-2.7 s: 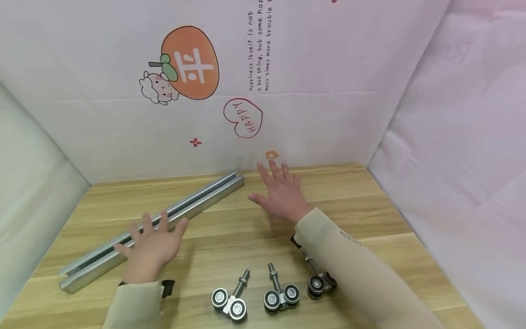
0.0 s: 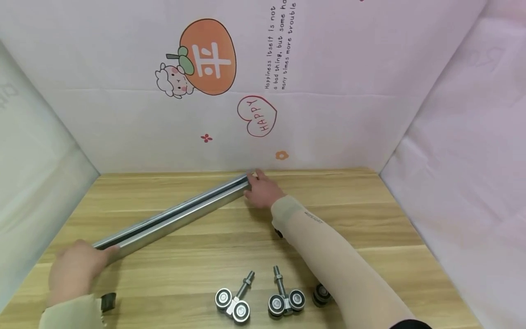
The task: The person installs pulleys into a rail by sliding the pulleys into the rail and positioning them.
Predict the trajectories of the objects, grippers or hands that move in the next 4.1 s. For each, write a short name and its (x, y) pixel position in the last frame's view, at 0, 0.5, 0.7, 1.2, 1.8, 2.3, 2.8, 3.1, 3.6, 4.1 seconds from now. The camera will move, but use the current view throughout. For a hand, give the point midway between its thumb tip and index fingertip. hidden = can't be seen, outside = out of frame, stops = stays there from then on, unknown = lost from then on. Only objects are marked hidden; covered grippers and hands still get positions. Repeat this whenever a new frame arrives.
long metal channel rail: (175, 218) (180, 218) (185, 218) (198, 214) (213, 210) (226, 207) (233, 205) (235, 203) (236, 207) (236, 208)
left hand: (109, 253) (114, 254) (118, 252) (136, 239) (150, 228) (165, 220) (175, 216) (176, 210) stops
right hand: (251, 182) (250, 188) (254, 193) (269, 193) (282, 191) (295, 195) (304, 196) (307, 198) (308, 204) (308, 204)

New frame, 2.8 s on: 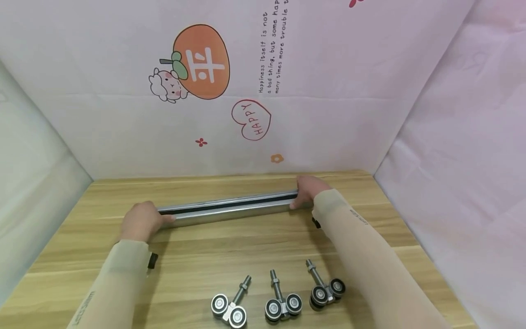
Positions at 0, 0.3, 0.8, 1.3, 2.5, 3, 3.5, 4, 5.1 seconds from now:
four-wheel pulley with bolt: (325, 289) (325, 289) (325, 289) (325, 289) (325, 289) (325, 289) (318, 286) (315, 279) (313, 271)
right hand: (300, 198) (303, 201) (304, 207) (303, 206) (318, 239) (314, 266) (317, 272) (318, 264) (316, 251)

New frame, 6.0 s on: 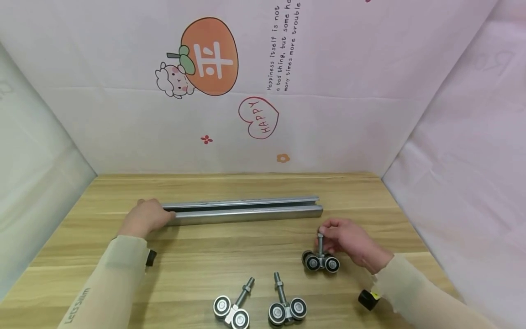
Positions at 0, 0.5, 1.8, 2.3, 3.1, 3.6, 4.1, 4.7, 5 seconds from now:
four-wheel pulley with bolt: (321, 258) (318, 250) (317, 243) (320, 239) (337, 223) (347, 215) (349, 209) (340, 207) (335, 207)
right hand: (324, 232) (324, 228) (326, 228) (333, 221) (354, 206) (366, 198) (364, 193) (353, 192) (348, 192)

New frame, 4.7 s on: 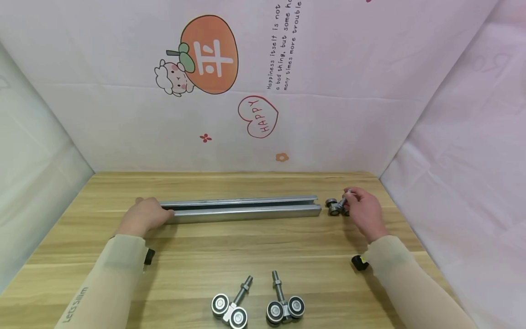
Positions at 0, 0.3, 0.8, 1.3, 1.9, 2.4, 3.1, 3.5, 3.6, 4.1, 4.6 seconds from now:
four-wheel pulley with bolt: (338, 207) (333, 207) (328, 205) (323, 204) (314, 201) (314, 200) (301, 201) (295, 201) (293, 201) (288, 202) (282, 202)
right hand: (351, 191) (347, 191) (339, 191) (332, 191) (323, 190) (321, 191) (307, 191) (300, 192) (299, 192) (293, 193) (287, 193)

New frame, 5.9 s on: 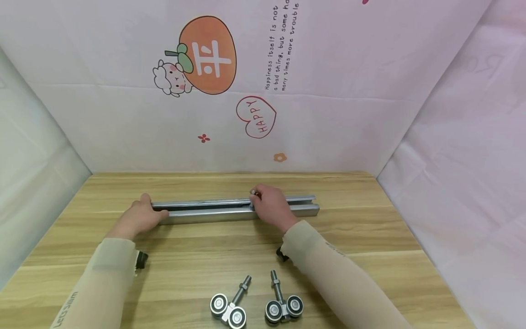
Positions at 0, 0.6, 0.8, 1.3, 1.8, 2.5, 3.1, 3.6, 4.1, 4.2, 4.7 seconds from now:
long metal channel rail: (233, 211) (229, 212) (225, 212) (215, 212) (249, 209) (240, 209) (233, 209) stops
four-wheel pulley with bolt: (252, 201) (235, 201) (230, 201) (220, 201) (206, 201) (192, 201) (176, 201) (169, 201) (161, 201) (160, 201) (155, 202)
right hand: (256, 196) (238, 196) (233, 196) (223, 197) (208, 198) (195, 199) (179, 199) (171, 199) (164, 199) (162, 200) (157, 200)

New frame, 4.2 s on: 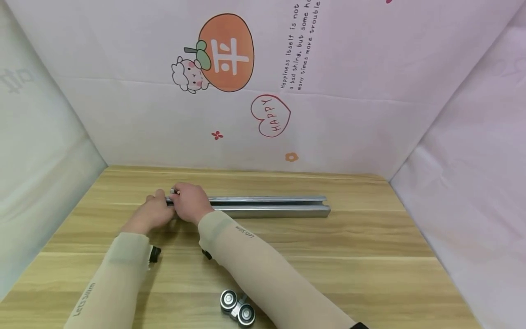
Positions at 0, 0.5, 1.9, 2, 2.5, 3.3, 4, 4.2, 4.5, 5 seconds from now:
long metal channel rail: (244, 207) (245, 208) (245, 207) (246, 207) (221, 208) (243, 208) stops
right hand: (175, 194) (171, 194) (176, 194) (179, 194) (225, 195) (274, 248) (286, 272) (286, 275) (286, 280) (287, 283)

